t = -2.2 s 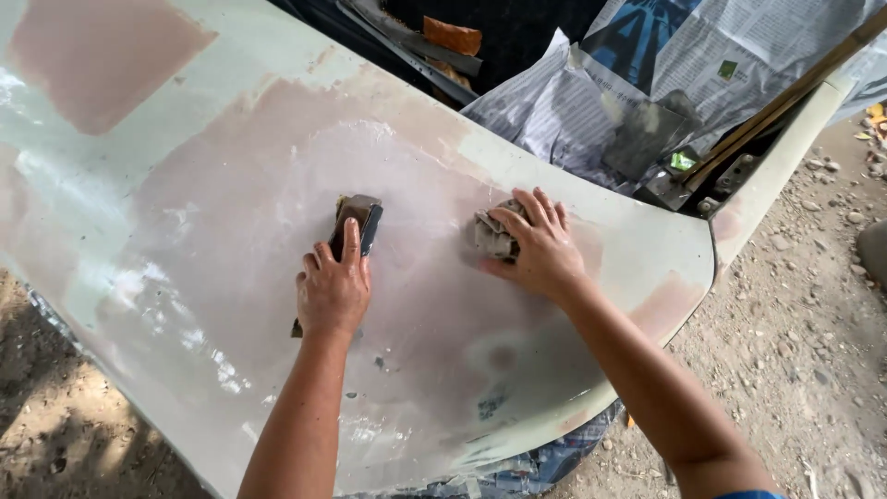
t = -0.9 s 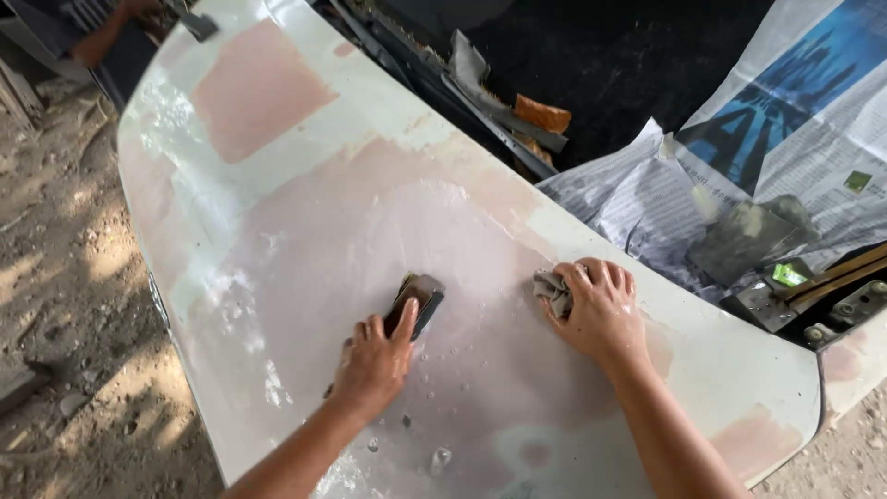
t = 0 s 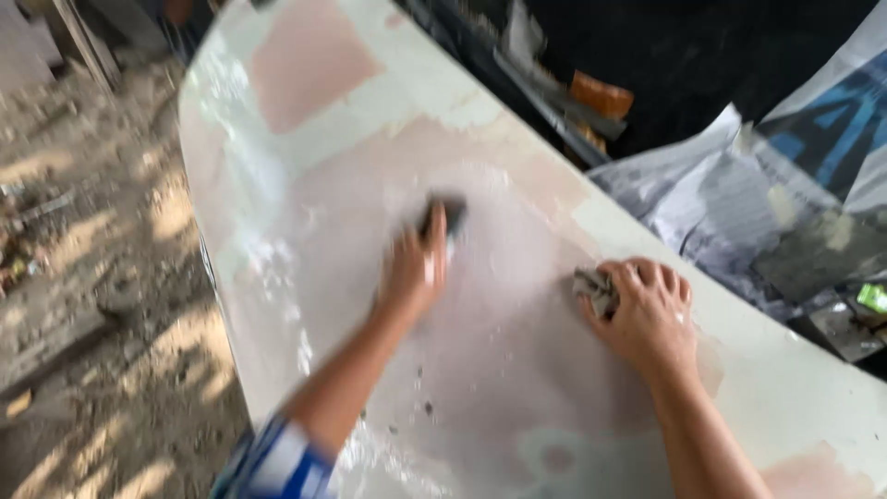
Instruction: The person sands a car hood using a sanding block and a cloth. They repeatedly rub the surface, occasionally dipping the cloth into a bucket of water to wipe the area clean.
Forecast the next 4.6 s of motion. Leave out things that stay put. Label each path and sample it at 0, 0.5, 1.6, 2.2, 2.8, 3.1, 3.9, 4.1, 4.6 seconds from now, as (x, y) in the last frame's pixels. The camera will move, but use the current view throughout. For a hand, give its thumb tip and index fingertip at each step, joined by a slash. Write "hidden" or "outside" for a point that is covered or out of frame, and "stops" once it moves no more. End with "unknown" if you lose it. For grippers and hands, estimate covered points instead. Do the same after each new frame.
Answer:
long brown sanding block: (424, 249) (418, 252) (438, 288) (436, 266) (423, 268) (418, 265) (440, 261) (422, 192) (418, 195)
crumpled gray cloth: (599, 290) (596, 289) (594, 283) (594, 279) (589, 279) (589, 276) (594, 274) (584, 279) (579, 279)
left hand: (442, 253)/(434, 205) (436, 258)/(424, 207) (451, 293)/(453, 243) (470, 263)/(462, 216) (464, 260)/(456, 215) (460, 258)/(454, 213) (473, 259)/(471, 213) (453, 182)/(440, 143) (443, 193)/(434, 150)

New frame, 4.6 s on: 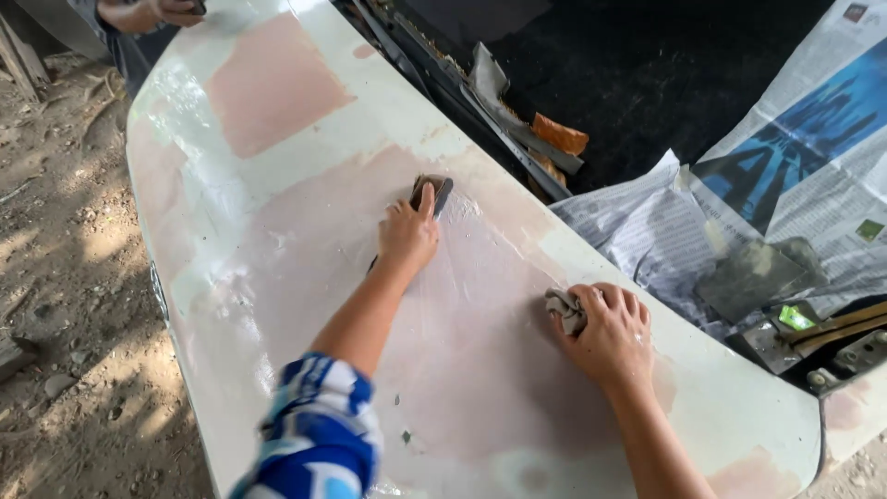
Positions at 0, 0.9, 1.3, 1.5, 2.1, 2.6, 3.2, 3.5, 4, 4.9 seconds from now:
long brown sanding block: (412, 226) (452, 304) (437, 331) (437, 331) (437, 331) (448, 322) (445, 326) (445, 319) (442, 236) (439, 322)
crumpled gray cloth: (567, 309) (567, 300) (472, 243) (414, 254) (448, 270) (345, 312) (339, 321) (337, 315) (329, 322) (329, 311)
left hand: (432, 225)/(425, 184) (482, 284)/(445, 240) (426, 337)/(407, 292) (429, 337)/(405, 290) (393, 288)/(372, 263) (369, 334)/(341, 297) (366, 339)/(333, 300) (363, 331)/(329, 293) (354, 337)/(321, 298) (354, 327)/(320, 290)
right hand: (559, 314)/(574, 288) (554, 309)/(567, 282) (459, 262)/(475, 232) (408, 268)/(418, 240) (439, 259)/(465, 230) (429, 322)/(479, 268) (432, 323)/(469, 297) (431, 319)/(469, 293) (433, 242)/(465, 217) (440, 344)/(462, 294)

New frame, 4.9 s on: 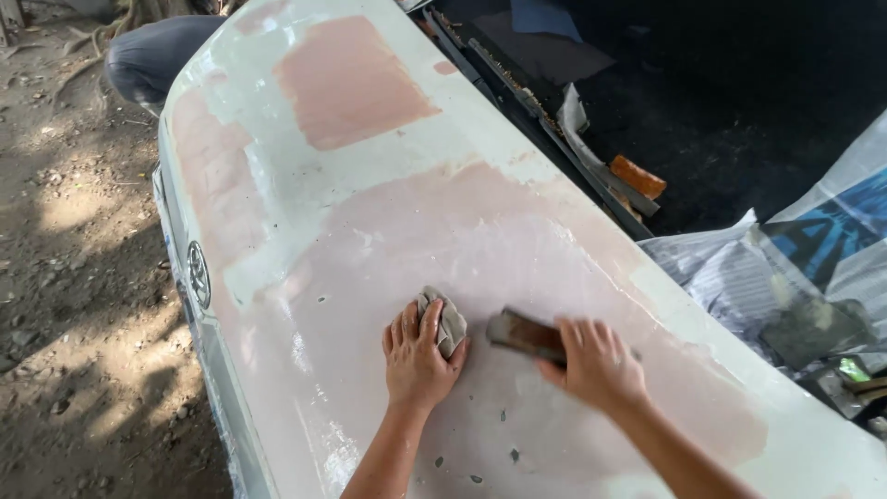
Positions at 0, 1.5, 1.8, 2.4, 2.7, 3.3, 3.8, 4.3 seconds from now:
long brown sanding block: (561, 344) (560, 398) (550, 258) (541, 284) (574, 261) (557, 222) (529, 224) (530, 235)
crumpled gray cloth: (441, 322) (585, 275) (484, 276) (378, 320) stops
left hand: (464, 340)/(436, 300) (580, 283)/(575, 266) (491, 290)/(471, 269) (399, 330)/(371, 310) stops
right hand: (540, 364)/(562, 319) (508, 418)/(530, 372) (514, 272)/(551, 253) (524, 301)/(552, 270) (551, 275)/(585, 245) (533, 226)/(574, 208) (506, 233)/(543, 210) (510, 246)/(545, 223)

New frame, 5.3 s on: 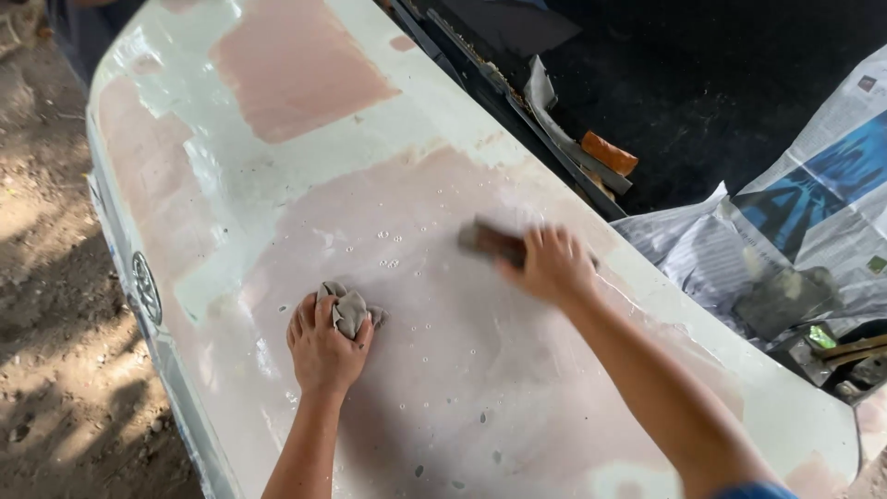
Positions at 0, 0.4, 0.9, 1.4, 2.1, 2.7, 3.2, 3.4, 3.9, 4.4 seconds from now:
long brown sanding block: (527, 252) (537, 358) (540, 360) (536, 375) (526, 239) (510, 223) (484, 236) (500, 350) (496, 350) (527, 303)
right hand: (500, 267)/(532, 236) (517, 382)/(536, 332) (522, 369)/(542, 328) (517, 390)/(540, 348) (499, 250)/(532, 224) (480, 240)/(517, 220) (460, 253)/(491, 224) (483, 375)/(502, 328) (480, 374)/(500, 326) (512, 322)/(537, 283)

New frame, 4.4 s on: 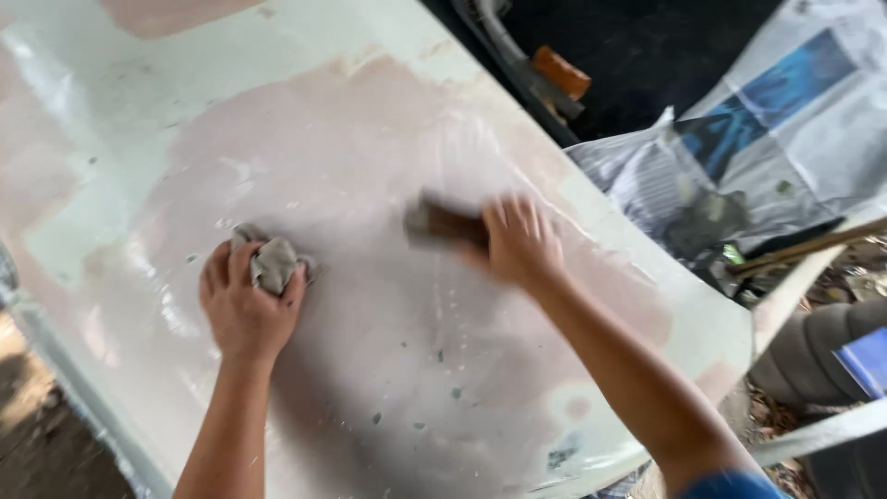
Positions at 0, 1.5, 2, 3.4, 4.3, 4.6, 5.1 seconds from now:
long brown sanding block: (478, 230) (489, 234) (465, 253) (583, 366) (539, 259) (544, 293) (565, 342)
crumpled gray cloth: (272, 261) (244, 274) (248, 270) (425, 265) (496, 227) (376, 259) (367, 268)
left hand: (300, 269)/(260, 246) (269, 289)/(225, 269) (273, 283)/(229, 263) (423, 277)/(423, 254) (507, 233)/(499, 204) (385, 287)/(375, 259) (384, 285)/(372, 253)
right hand: (463, 252)/(489, 208) (480, 275)/(500, 235) (452, 282)/(472, 238) (576, 392)/(583, 348) (523, 282)/(539, 236) (533, 315)/(547, 268) (560, 373)/(568, 325)

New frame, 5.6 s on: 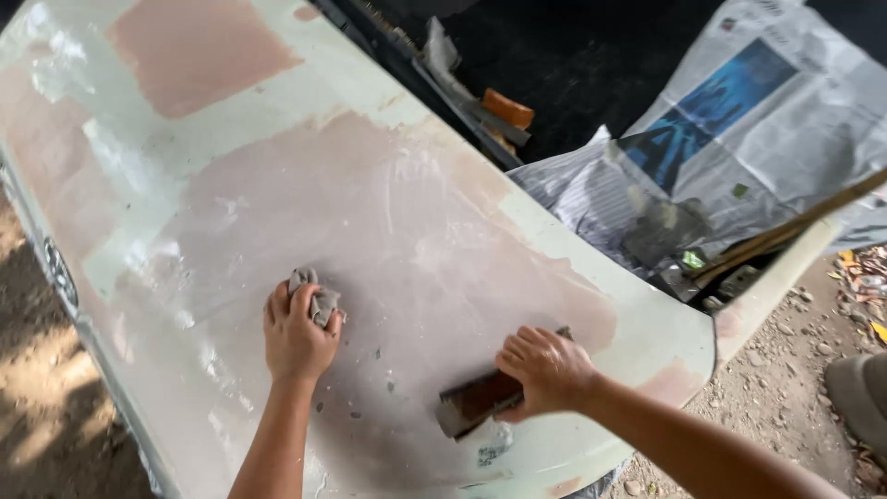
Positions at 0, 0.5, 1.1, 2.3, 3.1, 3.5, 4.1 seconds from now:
long brown sanding block: (504, 387) (520, 371) (524, 384) (466, 293) (487, 277) (484, 258) (497, 239)
crumpled gray cloth: (319, 299) (308, 293) (308, 293) (573, 281) (597, 304) (603, 308) (616, 312)
left hand: (333, 313)/(316, 288) (326, 311)/(305, 286) (323, 305)/(306, 282) (494, 317)/(486, 263) (512, 285)/(497, 242) (509, 263)/(494, 224) (521, 239)/(505, 199)
right hand: (489, 413)/(504, 362) (515, 402)/(526, 353) (513, 413)/(524, 359) (552, 285)/(565, 272) (592, 312)/(606, 293) (593, 318)/(608, 297) (603, 316)/(623, 296)

